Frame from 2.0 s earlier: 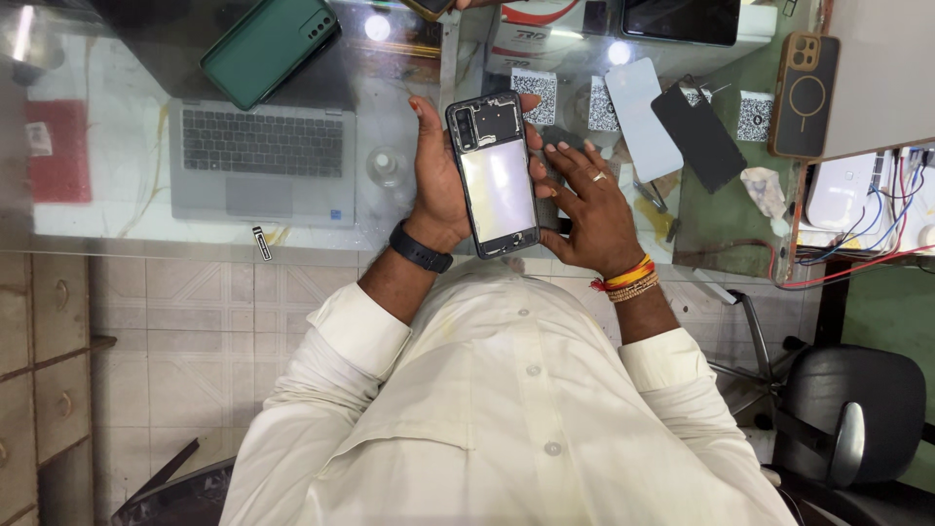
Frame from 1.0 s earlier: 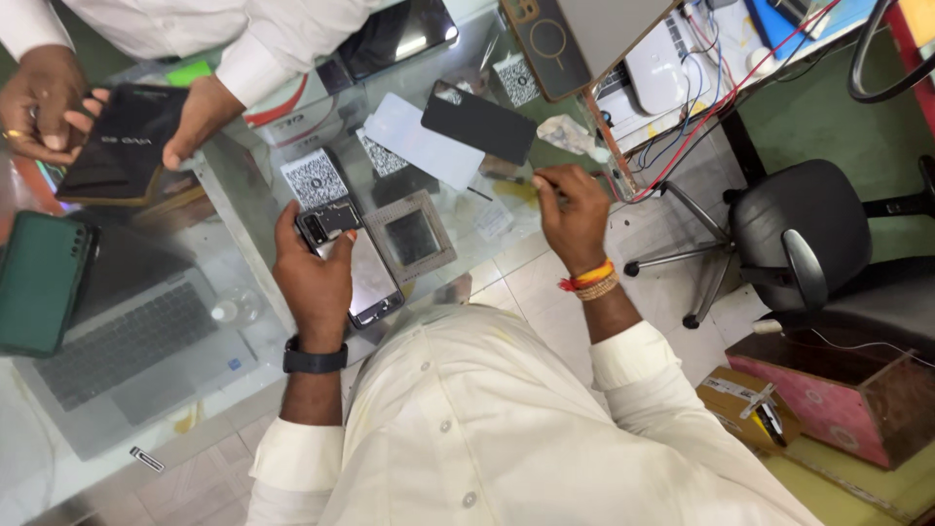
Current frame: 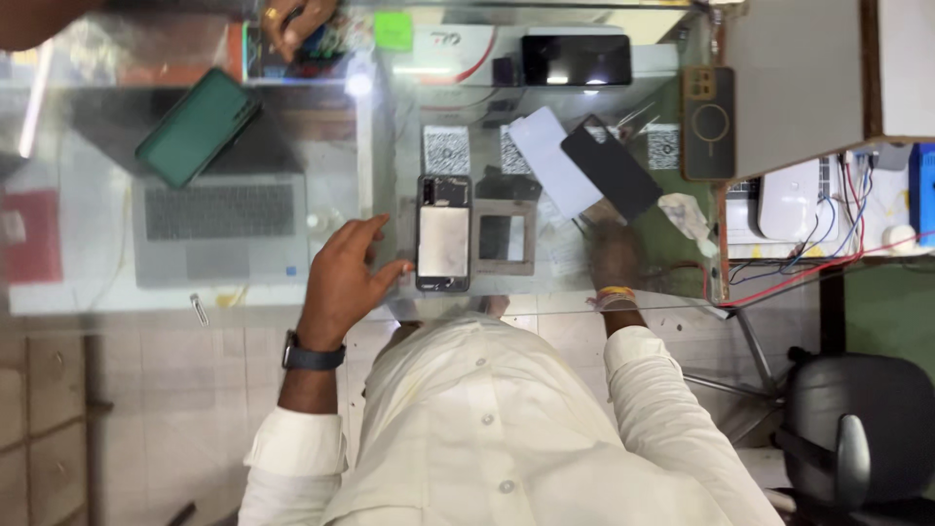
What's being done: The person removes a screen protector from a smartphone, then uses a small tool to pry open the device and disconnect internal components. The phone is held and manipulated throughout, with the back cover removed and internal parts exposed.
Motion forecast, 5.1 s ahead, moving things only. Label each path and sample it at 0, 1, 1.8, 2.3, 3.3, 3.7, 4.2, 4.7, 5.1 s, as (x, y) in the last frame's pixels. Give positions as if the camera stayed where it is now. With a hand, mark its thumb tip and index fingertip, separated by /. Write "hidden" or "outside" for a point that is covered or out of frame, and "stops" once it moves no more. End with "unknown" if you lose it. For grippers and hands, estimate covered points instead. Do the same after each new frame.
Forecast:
opened black smartphone: (444, 232) (399, 227) (441, 230) stops
small dark precision screwdriver: hidden (550, 367) (496, 258) (482, 260) (493, 208) (473, 197) (467, 193) (462, 194) (446, 185)
small black camera cover: (428, 190) (382, 183) (424, 189) stops
left hand: (411, 270)/(386, 217) (368, 278)/(372, 192) (413, 286)/(414, 183) (419, 280)/(421, 166) (407, 226)/(398, 214) (427, 274)/(429, 232) stops
right hand: (596, 213)/(593, 203) (549, 363)/(558, 364) (481, 265)/(479, 231) (456, 285)/(461, 234) (482, 213)/(496, 185) (473, 204)/(483, 171) (468, 197)/(471, 164) (455, 197)/(465, 164) (453, 197)/(436, 173)

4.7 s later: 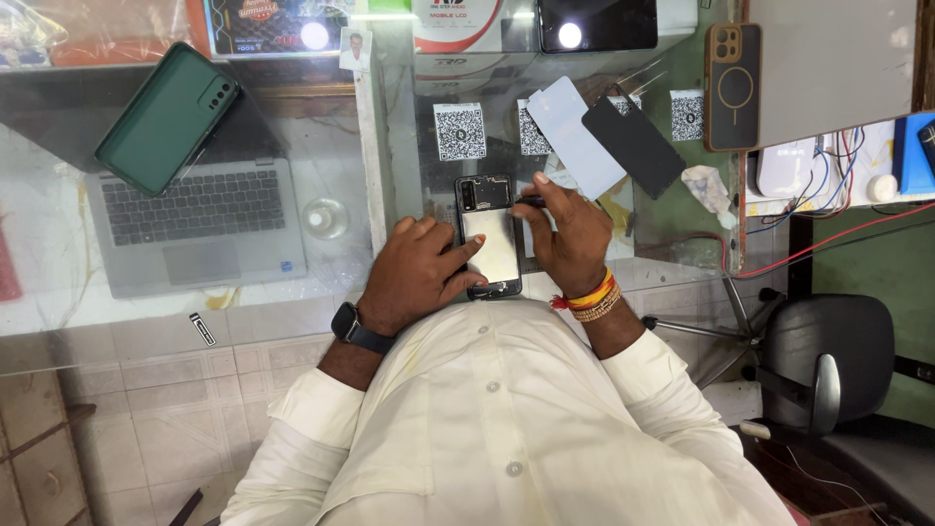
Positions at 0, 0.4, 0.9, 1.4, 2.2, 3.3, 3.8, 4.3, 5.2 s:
small dark precision screwdriver: (529, 202) (518, 197) (525, 196) (523, 199) hidden (580, 224) (572, 224) (535, 230) (544, 216)
left hand: (484, 286)/(481, 241) (485, 284)/(484, 241) (487, 286)/(486, 243) (487, 285)/(483, 245) (476, 220)/(474, 178) (462, 222)/(468, 183) (476, 219)/(474, 188) (471, 214)/(471, 199) (480, 222)/(473, 190)
right hand: (515, 202)/(538, 172) (522, 207)/(512, 186) (526, 199)/(516, 172) (519, 206)/(516, 174) (516, 209)/(519, 171) (566, 223)/(568, 218) (553, 232)/(562, 221) (522, 235)/(524, 229) (525, 221)/(535, 209)

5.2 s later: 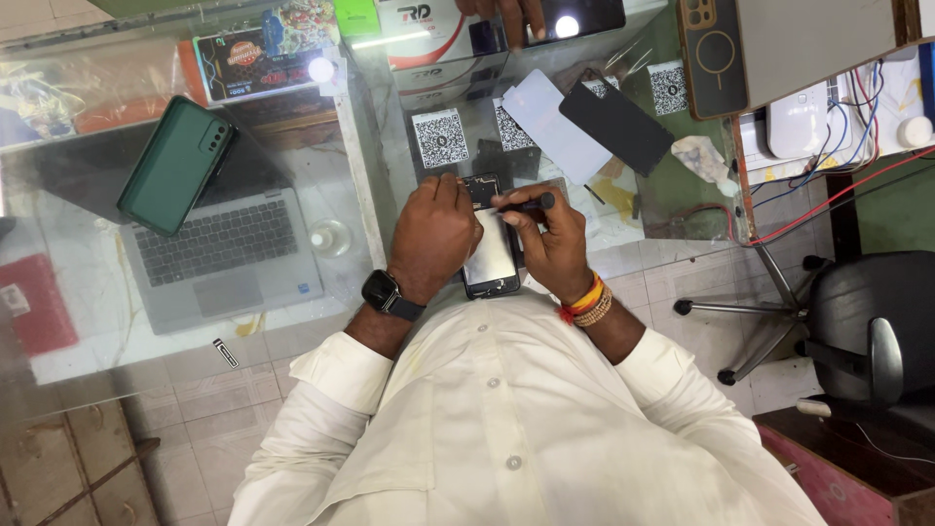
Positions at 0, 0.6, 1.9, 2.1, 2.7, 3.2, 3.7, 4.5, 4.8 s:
opened black smartphone: (486, 237) (491, 238) (522, 238) (521, 239) (526, 233) (525, 234) (522, 232) (502, 244) (494, 247)
small dark precision screwdriver: (526, 205) (523, 206) (566, 184) (557, 197) (537, 200) (534, 194) (534, 184) (524, 219) (513, 229)
left hand: (468, 219)/(457, 189) (473, 215)/(456, 199) (500, 207)/(490, 205) (494, 210)/(481, 195) (504, 213)/(489, 185) (503, 213)/(495, 192) (491, 212)/(474, 168) (468, 204)/(457, 191) (461, 192)/(450, 201)
right hand: (509, 212)/(515, 199) (513, 207)/(544, 165) (546, 197)/(570, 164) (538, 202)/(561, 184) (549, 206)/(537, 191) (545, 203)/(536, 185) (543, 193)/(536, 177) (524, 227)/(523, 214) (510, 234)/(509, 219)

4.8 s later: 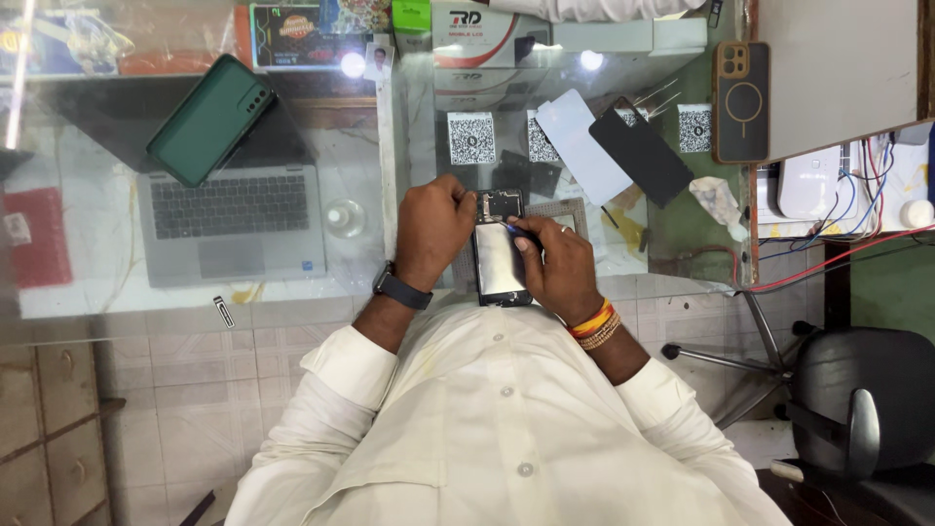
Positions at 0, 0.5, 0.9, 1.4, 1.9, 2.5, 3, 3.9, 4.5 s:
small dark precision screwdriver: (522, 234) (518, 233) (518, 232) (518, 234) (523, 212) (484, 187) (482, 185) (454, 185) (475, 186)
small black camera cover: (472, 200) (465, 203) (465, 207) (438, 222) hidden hidden hidden hidden hidden
left hand: (476, 191)/(464, 198) (467, 195)/(461, 208) (464, 194)/(461, 207) (442, 208)/(437, 211) (459, 243)/(451, 223) (486, 284)/(479, 244) (485, 281)/(479, 243) (482, 273)/(477, 238) (495, 278)/(485, 240)
right hand: (517, 238)/(519, 224) (513, 235)/(519, 224) (512, 238)/(514, 221) (512, 236)/(515, 223) (511, 216)/(518, 201) (484, 190)/(488, 156) (480, 189)/(483, 156) (464, 187)/(442, 156) (481, 174)/(456, 146)

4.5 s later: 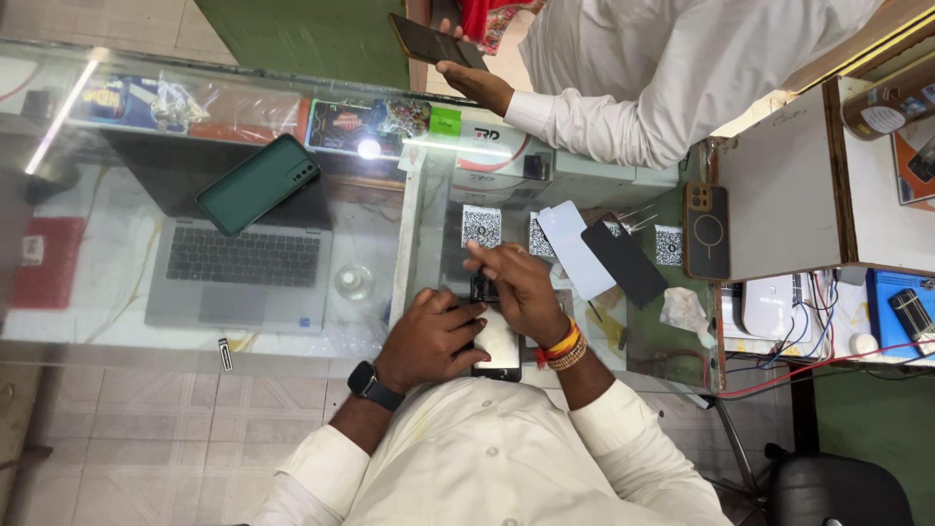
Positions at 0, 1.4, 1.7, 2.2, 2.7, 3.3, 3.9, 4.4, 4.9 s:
opened black smartphone: (495, 329) (479, 340) (477, 337) (482, 335) stops
small dark precision screwdriver: (482, 278) (470, 286) (465, 279) (478, 280) (509, 291) (496, 304) (491, 304) (580, 313) (616, 347)
left hand: (487, 362)/(483, 326) (472, 361)/(469, 333) (469, 357)/(466, 330) (471, 356)/(467, 332) (465, 296)/(462, 286) (473, 285)/(469, 282) (467, 279)/(462, 274) (509, 314)/(528, 302) (536, 326)/(563, 318)
right hand: (488, 269)/(471, 243) (473, 284)/(468, 251) (467, 278)/(463, 242) (471, 280)/(475, 244) (505, 296)/(526, 262) (489, 308)/(505, 279) (483, 306)/(494, 280) (569, 314)/(613, 289) (602, 346)/(650, 330)

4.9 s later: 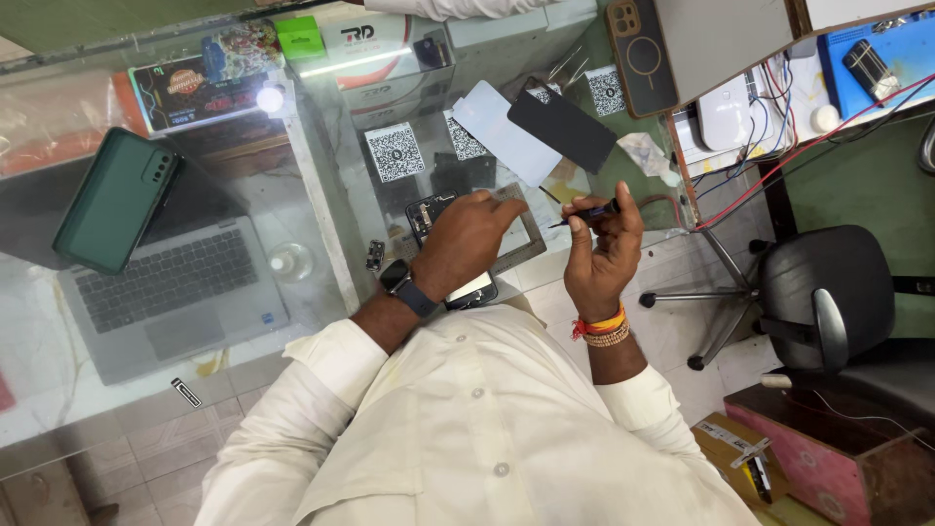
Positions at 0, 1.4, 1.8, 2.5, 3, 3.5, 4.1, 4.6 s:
small dark precision screwdriver: (589, 213) (439, 214) (423, 224) (421, 219) stops
left hand: (499, 223)/(525, 203) (442, 289)/(432, 256) (443, 291)/(433, 261) (438, 282)/(434, 255) (442, 279)/(438, 250) (440, 282)/(435, 257) stops
right hand: (574, 217)/(619, 182) (430, 220)/(430, 182) (424, 231)/(417, 210) (419, 225)/(398, 204) (438, 211)/(407, 192) (424, 219)/(401, 191) (428, 224)/(405, 191) (421, 229)/(401, 197)

